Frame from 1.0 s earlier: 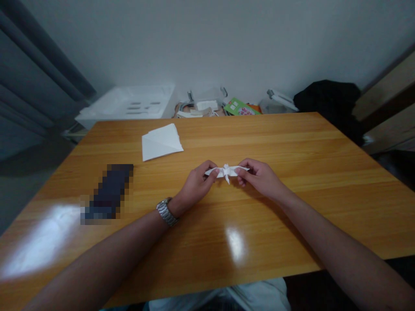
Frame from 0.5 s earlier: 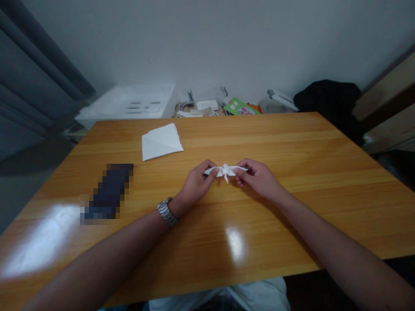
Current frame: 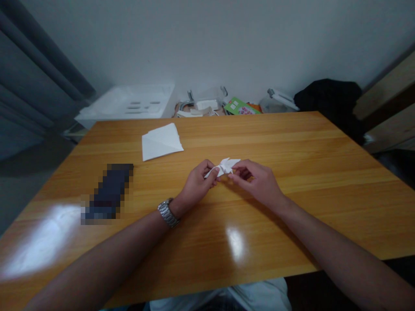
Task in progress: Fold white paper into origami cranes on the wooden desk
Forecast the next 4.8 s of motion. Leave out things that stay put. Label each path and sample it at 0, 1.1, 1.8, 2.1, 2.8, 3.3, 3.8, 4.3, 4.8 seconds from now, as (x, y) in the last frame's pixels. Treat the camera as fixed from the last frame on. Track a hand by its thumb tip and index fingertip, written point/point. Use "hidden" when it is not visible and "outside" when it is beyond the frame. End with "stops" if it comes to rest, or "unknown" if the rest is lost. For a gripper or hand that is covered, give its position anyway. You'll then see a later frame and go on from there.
white origami crane: (224, 167) (224, 170) (226, 175) (230, 179) (228, 170) (227, 171) (227, 171) (224, 174) (227, 181)
left hand: (220, 169)/(215, 174) (218, 167)/(216, 167) (221, 172)/(221, 171) (226, 177)/(227, 178) (223, 171)/(221, 176) (220, 169)/(218, 177) (220, 170)/(217, 177) (217, 167)/(215, 172) (222, 172)/(221, 175)
right hand: (231, 177)/(233, 172) (239, 172)/(238, 175) (240, 169)/(238, 160) (233, 173)/(232, 168) (234, 168)/(237, 171) (234, 167)/(238, 173) (235, 168)/(238, 174) (234, 173)/(232, 171) (235, 178)/(232, 177)

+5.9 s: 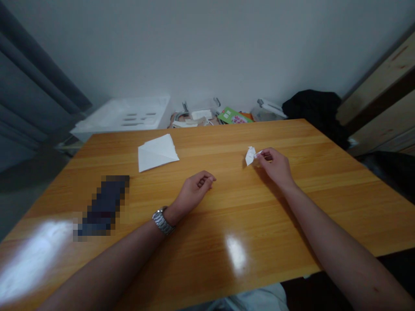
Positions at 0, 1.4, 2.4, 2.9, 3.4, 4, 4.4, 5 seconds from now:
white paper sheet: (158, 153) (158, 153) (158, 153) (158, 153) (158, 151) (159, 151) (167, 144) (207, 178)
left hand: (213, 179)/(215, 182) (215, 181)/(216, 185) (204, 170)/(206, 169) (170, 162)/(168, 158) (168, 161)/(165, 158) (162, 156)/(160, 158) (174, 153)/(172, 154) (219, 192)/(217, 193)
right hand: (258, 155)/(259, 156) (236, 174)/(235, 178) (229, 185)/(229, 189) (229, 185)/(229, 189) (229, 185)/(229, 190) (229, 186)/(229, 189) (230, 182)/(230, 186) (239, 169)/(239, 174)

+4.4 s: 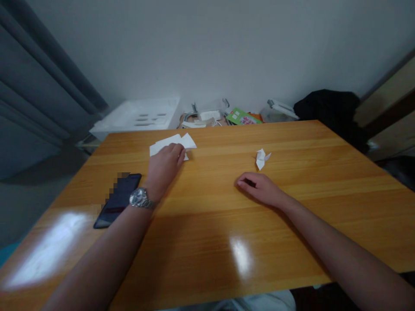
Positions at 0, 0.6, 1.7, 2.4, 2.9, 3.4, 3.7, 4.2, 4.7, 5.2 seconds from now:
white paper sheet: (178, 143) (217, 177) (224, 183) (224, 185) (225, 184) (225, 184) (226, 184) (225, 185) (226, 184) (226, 181)
left hand: (185, 152)/(182, 154) (227, 193)/(225, 193) (226, 193)/(218, 171) (226, 193)/(219, 171) (228, 194)/(219, 171) (221, 188)/(219, 171) (222, 189)/(220, 172) (222, 189)/(220, 171) (222, 188)/(221, 173) (223, 193)/(224, 181)
right hand: (239, 183)/(238, 187) (248, 170)/(248, 175) (233, 187)/(229, 173) (228, 190)/(225, 170) (230, 189)/(230, 168) (230, 188)/(230, 168) (231, 188)/(230, 169) (235, 209)/(226, 191) (235, 201)/(230, 193) (238, 190)/(236, 191)

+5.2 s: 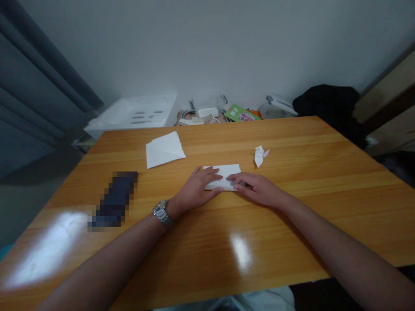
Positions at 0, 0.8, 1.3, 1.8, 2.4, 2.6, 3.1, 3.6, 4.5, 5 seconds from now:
left hand: (221, 191)/(222, 179) (220, 185)/(220, 175) (220, 185)/(221, 175) (219, 185)/(218, 171) (219, 185)/(219, 176) (220, 185)/(219, 176) (220, 184)/(219, 177) (219, 182)/(218, 175) (219, 180)/(219, 175) (226, 215)/(229, 193)
right hand: (236, 188)/(234, 189) (236, 181)/(234, 177) (235, 180)/(235, 176) (235, 181)/(233, 170) (235, 180)/(237, 175) stops

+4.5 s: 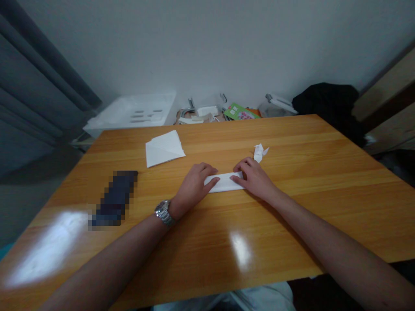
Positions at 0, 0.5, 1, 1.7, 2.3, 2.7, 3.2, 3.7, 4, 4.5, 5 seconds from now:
white paper sheet: (224, 182) (223, 182) (224, 183) (224, 183) (224, 183) (226, 185) (224, 185) (223, 186) (223, 187) (224, 186) (235, 192)
left hand: (218, 178)/(218, 174) (225, 213)/(228, 191) (226, 214)/(225, 191) unknown
right hand: (233, 176)/(235, 172) (233, 176)/(235, 173) (233, 176)/(235, 173) (233, 176)/(236, 173) (233, 176)/(237, 175) (230, 183)/(231, 176) (229, 183)/(229, 176) (229, 183)/(228, 176) (229, 184)/(228, 176) (229, 185)/(228, 177) (230, 186)/(230, 187)

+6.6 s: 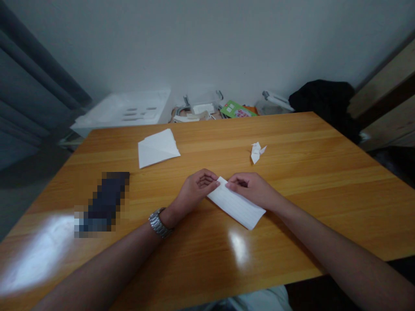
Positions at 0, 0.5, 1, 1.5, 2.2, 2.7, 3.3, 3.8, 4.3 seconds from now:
right hand: (227, 185)/(228, 190) (228, 183)/(228, 190) (238, 170)/(233, 185) (225, 187)/(228, 193) (228, 183)/(230, 189) (229, 179)/(228, 184) (235, 170)/(234, 175) stops

